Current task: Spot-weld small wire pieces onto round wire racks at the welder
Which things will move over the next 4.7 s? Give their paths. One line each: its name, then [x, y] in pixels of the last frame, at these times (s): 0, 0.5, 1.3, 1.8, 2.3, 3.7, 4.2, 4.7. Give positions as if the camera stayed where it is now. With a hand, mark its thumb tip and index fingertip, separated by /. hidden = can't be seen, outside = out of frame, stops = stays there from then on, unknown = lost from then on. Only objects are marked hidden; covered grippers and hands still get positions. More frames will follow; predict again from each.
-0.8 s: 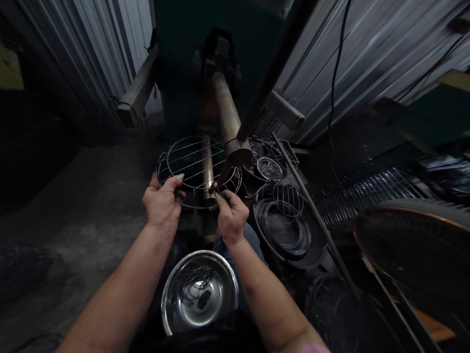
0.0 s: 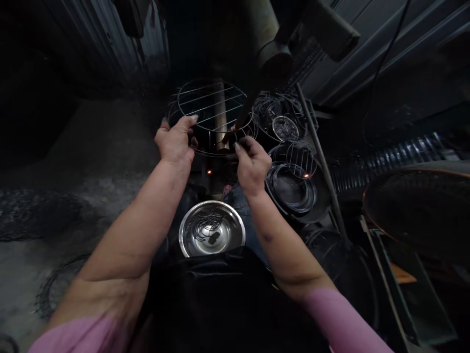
round wire rack: [213, 118] [213, 119] [211, 113] [214, 109] [215, 110] [221, 119] [200, 129] [202, 129]
right hand: [240, 146]/[236, 145] [212, 227]/[207, 225] [223, 142]/[220, 143] [228, 141]/[228, 143] [229, 146]/[228, 149] [229, 150]/[228, 148] [235, 173]/[232, 167] [212, 229]/[207, 227]

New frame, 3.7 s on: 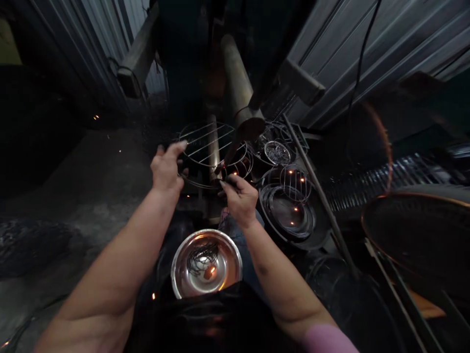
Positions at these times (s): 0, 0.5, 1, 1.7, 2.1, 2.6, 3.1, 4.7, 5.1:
round wire rack: [213, 154] [193, 165] [195, 164] [200, 163] [203, 163] [200, 158] [200, 153] hidden [201, 151]
right hand: [222, 182]/[221, 179] [229, 203]/[225, 198] [208, 262]/[202, 259] [255, 222]/[248, 225] [248, 214]/[242, 219] [226, 181]/[222, 179] [223, 175]/[222, 176] [204, 254]/[202, 256] [228, 226]/[219, 225]

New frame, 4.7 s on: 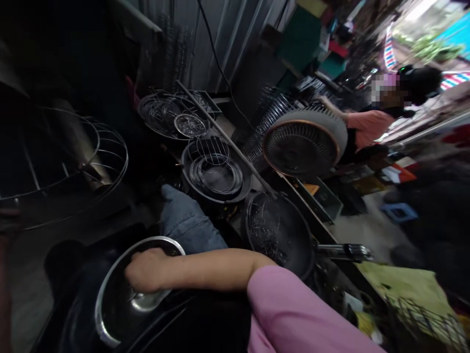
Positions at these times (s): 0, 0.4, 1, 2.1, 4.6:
round wire rack: hidden [16, 174] [2, 176] [16, 168] hidden
small wire piece: hidden hidden [76, 200] [84, 187] hidden
right hand: [141, 279]/[139, 282] [130, 244]/[117, 250] [80, 202]/[74, 201] [85, 189]/[88, 191] unknown

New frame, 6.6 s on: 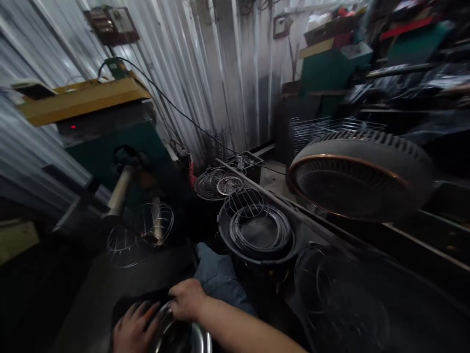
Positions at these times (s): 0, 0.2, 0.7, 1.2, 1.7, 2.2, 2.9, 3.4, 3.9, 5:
round wire rack: [140, 233] [140, 233] [140, 233] [145, 254] [151, 276] [140, 267] [156, 270] [158, 260] [161, 254] [169, 251]
stainless steel bowl: [180, 333] [177, 341] [165, 349] stops
left hand: [157, 314]/[159, 304] [159, 309]/[161, 308] [116, 236]/[116, 231] unknown
right hand: [173, 304]/[172, 300] [174, 302]/[170, 301] [176, 284]/[171, 280] [181, 280]/[183, 272] [181, 248]/[187, 243] [171, 268]/[175, 261] [178, 318]/[175, 319] [171, 256]/[173, 253] [177, 256]/[178, 254] [182, 254]/[185, 251]

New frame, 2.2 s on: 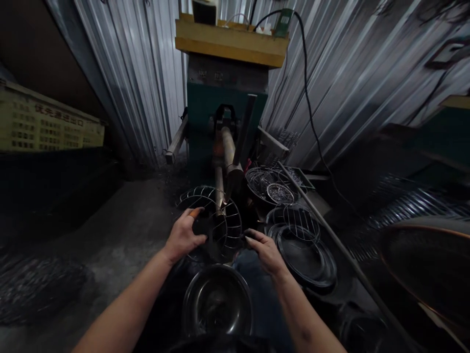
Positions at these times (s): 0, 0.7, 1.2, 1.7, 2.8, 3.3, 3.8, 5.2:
round wire rack: [210, 221] [212, 229] [215, 222] [218, 217] [225, 219] [222, 215] [222, 216] [226, 218]
left hand: [205, 235]/[206, 210] [210, 242]/[203, 223] [214, 234]/[204, 218] [215, 230]/[212, 216] [223, 231]/[219, 216] [220, 227]/[212, 211] [219, 226]/[214, 211] [228, 227]/[216, 215]
right hand: [244, 240]/[240, 234] [235, 285]/[229, 283] [244, 229]/[241, 227] [245, 231]/[243, 230] [250, 233]/[251, 231] [244, 221]/[244, 219] [245, 221]/[245, 219] [238, 210]/[236, 208]

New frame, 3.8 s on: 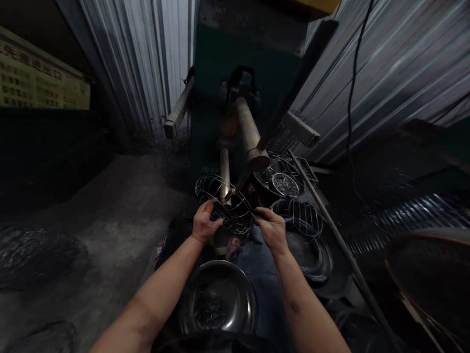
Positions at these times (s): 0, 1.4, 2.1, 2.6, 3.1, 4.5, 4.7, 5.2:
left hand: [220, 216]/[216, 199] [231, 218]/[218, 203] [230, 217]/[219, 206] [226, 217]/[216, 208] [228, 214]/[216, 208] [224, 214]/[219, 215] [220, 213]/[217, 214] [220, 210]/[219, 214]
right hand: [252, 215]/[252, 212] [247, 202]/[245, 199] [248, 205]/[247, 204] [257, 220]/[253, 214] [253, 206]/[251, 203] [259, 210]/[255, 205] [250, 204]/[247, 201] [249, 199]/[247, 201]

